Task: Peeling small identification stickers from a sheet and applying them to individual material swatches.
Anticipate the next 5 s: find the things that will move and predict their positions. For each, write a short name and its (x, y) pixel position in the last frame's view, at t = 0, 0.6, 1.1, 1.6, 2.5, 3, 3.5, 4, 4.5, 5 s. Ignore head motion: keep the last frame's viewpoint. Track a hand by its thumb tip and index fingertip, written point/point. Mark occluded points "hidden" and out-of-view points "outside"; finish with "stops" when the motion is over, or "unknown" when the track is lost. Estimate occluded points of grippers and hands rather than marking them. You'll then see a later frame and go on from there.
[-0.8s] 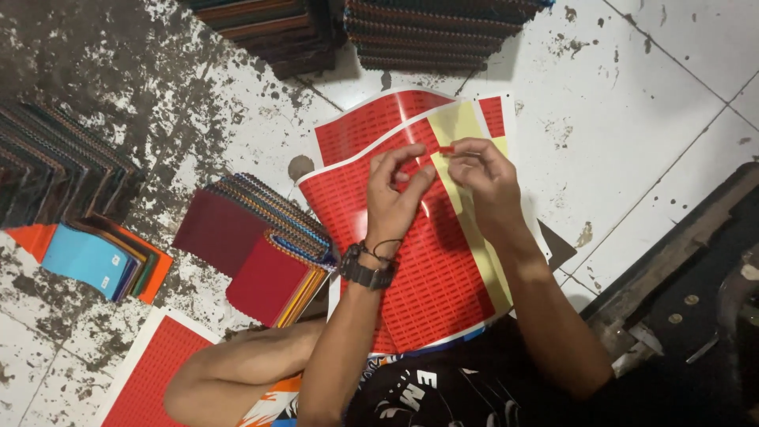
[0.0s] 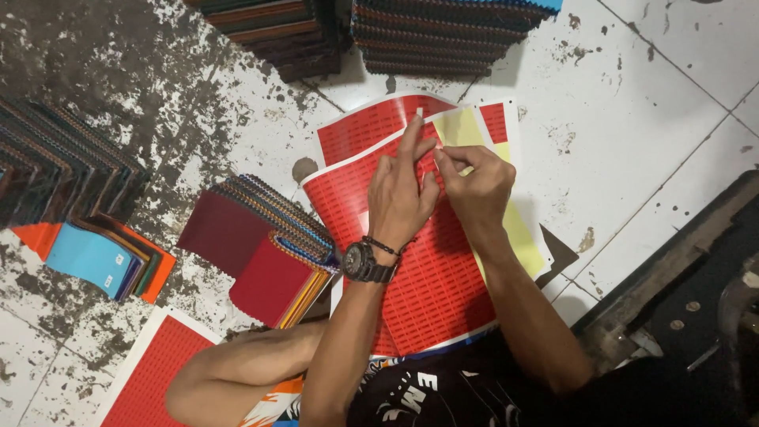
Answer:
small red sticker: (420, 113) (390, 99) (368, 89) (368, 101) (366, 97) (360, 96) (377, 96) (353, 86) (350, 85) (347, 89)
small red sticker: hidden hidden hidden hidden hidden hidden hidden hidden (427, 135) (443, 139)
left hand: (430, 178)/(417, 116) (423, 152)/(375, 114) (427, 140)/(367, 90) (427, 148)/(364, 102) (425, 149)/(380, 96) (430, 152)/(388, 98) (440, 151)/(390, 104) (419, 132)/(374, 87) (419, 138)/(373, 87) (408, 128)/(361, 93)
right hand: (436, 154)/(443, 150) (437, 150)/(448, 139) (432, 150)/(441, 143) (455, 152)/(450, 137) (431, 143)/(448, 134) (436, 138)/(442, 138) (446, 167)/(440, 146) (424, 138)/(438, 128) (425, 137)/(438, 128) (449, 142)/(451, 137)

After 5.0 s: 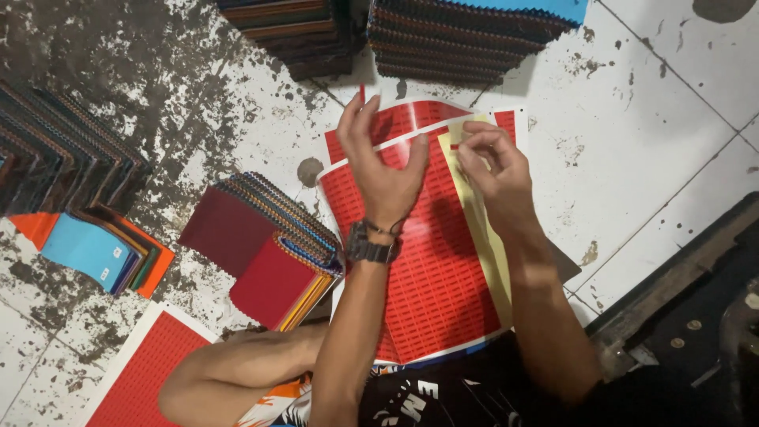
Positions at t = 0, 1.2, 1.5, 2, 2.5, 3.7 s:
red sticker sheet with exposed yellow backing: (432, 242) (435, 243) (434, 243) (433, 243) (430, 250) (325, 325)
small red sticker: (362, 93) hidden hidden hidden (334, 121) (138, 289)
small red sticker: (455, 147) hidden hidden hidden hidden (188, 311)
small red sticker: hidden hidden hidden hidden (411, 205) (206, 327)
left hand: (421, 135)/(376, 98) (425, 158)/(391, 109) (429, 162)/(396, 112) (430, 162)/(391, 109) (395, 151)/(335, 129) (155, 308)/(172, 278)
right hand: (462, 151)/(463, 146) (449, 129)/(453, 123) (452, 139)/(451, 132) (454, 125)/(459, 127) (414, 201)/(417, 198) (180, 275)/(184, 267)

